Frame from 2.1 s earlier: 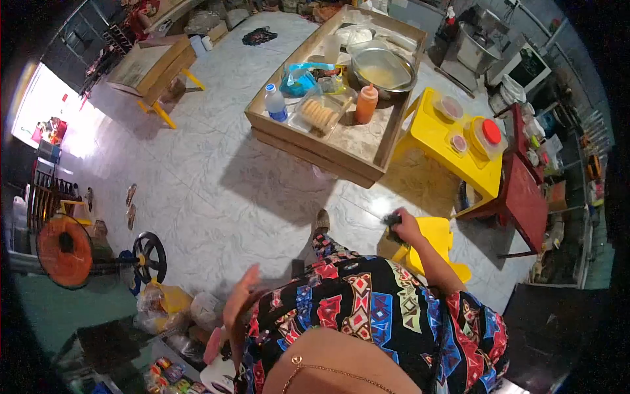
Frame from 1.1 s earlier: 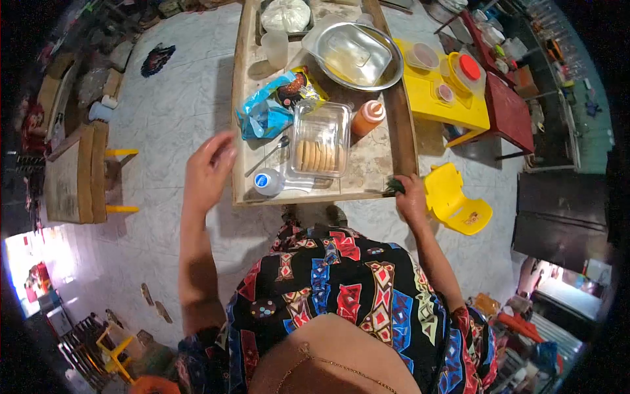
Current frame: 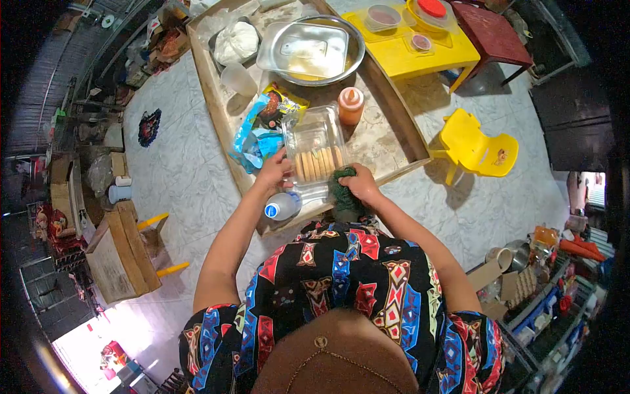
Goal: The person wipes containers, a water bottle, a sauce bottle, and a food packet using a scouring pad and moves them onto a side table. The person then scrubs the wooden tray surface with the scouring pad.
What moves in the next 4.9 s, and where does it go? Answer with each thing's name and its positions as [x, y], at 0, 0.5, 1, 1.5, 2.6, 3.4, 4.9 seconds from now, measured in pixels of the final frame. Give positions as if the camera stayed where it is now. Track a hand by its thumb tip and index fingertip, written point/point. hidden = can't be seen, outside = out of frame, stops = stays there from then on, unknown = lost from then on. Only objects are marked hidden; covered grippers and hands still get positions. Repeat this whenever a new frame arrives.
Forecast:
dark green scouring pad: [342, 185] [342, 185] [347, 185] [349, 183] [344, 190] [365, 165] [382, 171]
clear plastic cookie container: [315, 148] [317, 147] [316, 148] [316, 146] [308, 153] [316, 156] [313, 165]
left hand: [293, 164]/[287, 150] [294, 162]/[292, 150] [292, 161]/[291, 155] [292, 159]/[290, 156] [282, 164]/[276, 163] [282, 139]/[282, 140] [332, 133]/[336, 126]
right hand: [341, 181]/[346, 172] [340, 180]/[348, 170] [344, 175]/[347, 172] [348, 170]/[347, 170] [340, 179]/[340, 172] [359, 156]/[360, 150] [376, 162]/[369, 141]

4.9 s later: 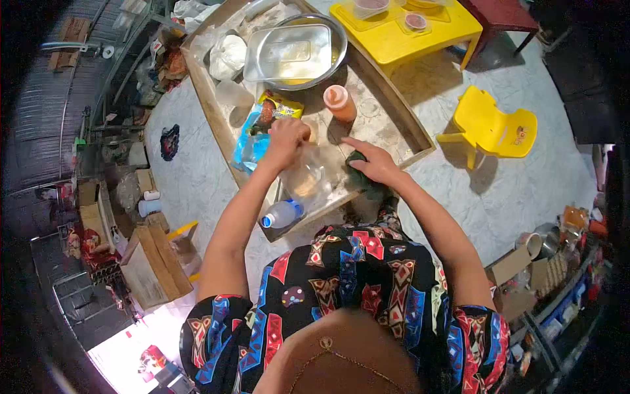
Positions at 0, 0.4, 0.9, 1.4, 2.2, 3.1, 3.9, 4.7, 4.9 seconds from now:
dark green scouring pad: [360, 173] [360, 182] [358, 183] [356, 182] [353, 186] [350, 187] [361, 169] [352, 149] [343, 153]
left hand: [305, 142]/[306, 135] [302, 137]/[280, 118] [307, 157]/[274, 131] [330, 156]/[288, 131] [320, 147]/[282, 133] [326, 151]/[287, 132] [311, 147]/[288, 135] [296, 148]/[286, 137] [282, 148]/[279, 140]
right hand: [352, 165]/[343, 144] [350, 172]/[346, 151] [350, 175]/[346, 161] [351, 172]/[345, 162] [343, 178]/[340, 156] [342, 184]/[341, 156] [351, 157]/[350, 143] [340, 134]/[340, 120] [334, 139]/[336, 126]

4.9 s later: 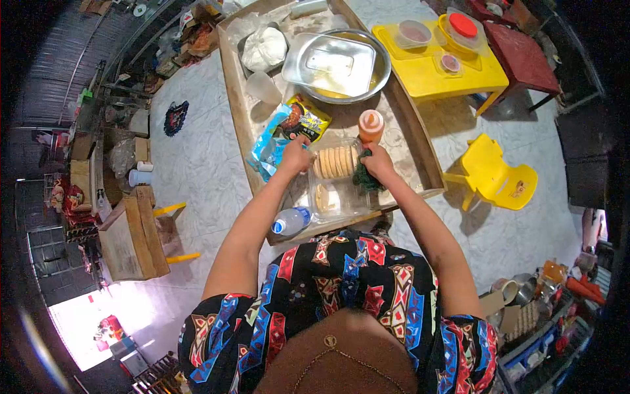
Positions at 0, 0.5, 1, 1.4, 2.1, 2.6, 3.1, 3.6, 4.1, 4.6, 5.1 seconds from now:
dark green scouring pad: [365, 174] [395, 185] [414, 171] [391, 186] stops
clear plastic cookie container: [338, 179] [337, 181] [337, 180] [332, 184] [324, 193] [326, 191] [324, 189] [322, 192] [326, 188] [333, 179] [330, 179]
left hand: [310, 156]/[308, 147] [303, 150]/[304, 149] [305, 152]/[304, 154] [308, 152]/[307, 152] [320, 156]/[327, 154] [325, 159]/[331, 161] [333, 148]/[338, 153] [333, 148]/[339, 150] [333, 147]/[342, 144] [327, 139]/[338, 137] [320, 140]/[333, 140]
right hand: [363, 160]/[367, 148] [396, 173]/[400, 164] [415, 169]/[424, 154] [345, 176]/[341, 153] [306, 180]/[300, 158] [305, 178]/[299, 160] [308, 176]/[303, 156] [299, 180]/[302, 160] [305, 178]/[304, 152] [325, 150]/[322, 136] [321, 147]/[317, 140]

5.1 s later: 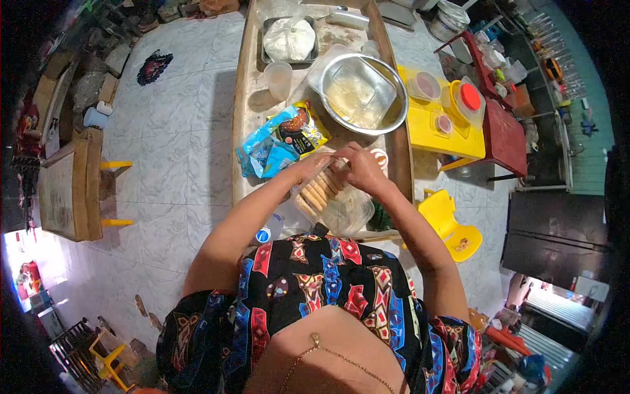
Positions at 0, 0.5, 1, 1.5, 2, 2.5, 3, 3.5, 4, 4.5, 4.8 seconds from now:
clear plastic cookie container: [333, 201] [333, 197] [335, 201] [333, 204] [332, 205] [334, 211] [334, 216] [338, 219] [336, 211] stops
left hand: [333, 158]/[340, 160] [328, 155]/[335, 158] [328, 160]/[328, 165] [328, 172]/[333, 161] [310, 172]/[319, 176] [315, 177]/[319, 181] unknown
right hand: [342, 169]/[340, 160] [339, 166]/[340, 157] [335, 169]/[337, 156] [328, 172]/[330, 162] [317, 176]/[313, 164] [310, 184]/[311, 174] [308, 190]/[308, 182] [306, 196]/[307, 188] [325, 182]/[320, 175] [317, 186]/[319, 180] [317, 185]/[319, 179]

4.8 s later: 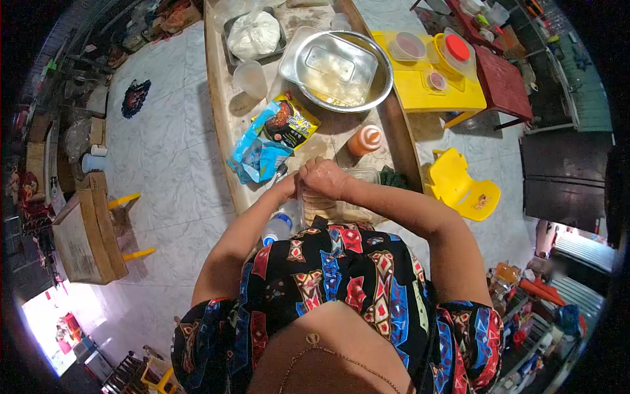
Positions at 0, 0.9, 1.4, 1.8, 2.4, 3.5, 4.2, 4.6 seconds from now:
dark green scouring pad: [393, 178] [393, 178] [393, 178] [393, 178] [393, 178] [393, 178] [395, 187] [401, 190]
clear plastic cookie container: [338, 200] [338, 195] [334, 198] [332, 197] [332, 200] [337, 202] [330, 196] [334, 160]
left hand: [311, 174]/[316, 173] [315, 174]/[319, 173] [316, 171]/[324, 172] [310, 170]/[318, 170] [327, 174]/[328, 175] [337, 177]/[334, 173] [339, 173]/[330, 170] [318, 122]/[312, 129]
right hand: [310, 180]/[312, 174] [313, 175]/[310, 160] [322, 172]/[320, 165] [364, 170]/[362, 163] [362, 175]/[361, 171] [365, 177]/[364, 169] [388, 191]/[383, 176] [393, 193]/[388, 181]

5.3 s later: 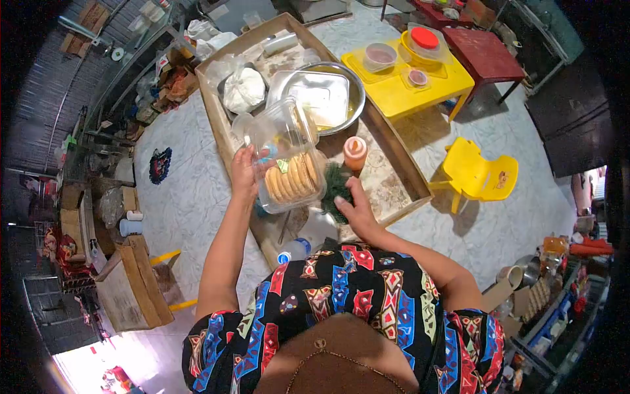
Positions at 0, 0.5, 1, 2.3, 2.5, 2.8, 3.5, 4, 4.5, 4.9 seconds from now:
dark green scouring pad: [336, 191] [343, 209] [262, 178] [321, 190] [300, 212] [320, 190] [341, 119] [345, 207] [374, 194] [385, 189]
clear plastic cookie container: [282, 156] [301, 164] [307, 172] [276, 182] [265, 152] [272, 138] [279, 141] [284, 118] [332, 142] [298, 131]
left hand: [252, 145]/[255, 150] [270, 165]/[281, 157] [270, 169]/[275, 156] [242, 187]/[251, 162] [240, 172]/[236, 157] [232, 179]/[223, 158] [238, 171]/[262, 153] [244, 165]/[265, 142] [268, 174]/[311, 150] [258, 172]/[279, 143]
right hand: [335, 200]/[338, 180] [346, 176]/[342, 161] [289, 190]/[283, 165] [340, 157]/[330, 153] [331, 171]/[316, 166] [322, 146]/[314, 144] [342, 96]/[337, 88] [304, 203]/[293, 192] [352, 93]/[337, 85] [342, 150]/[331, 139]

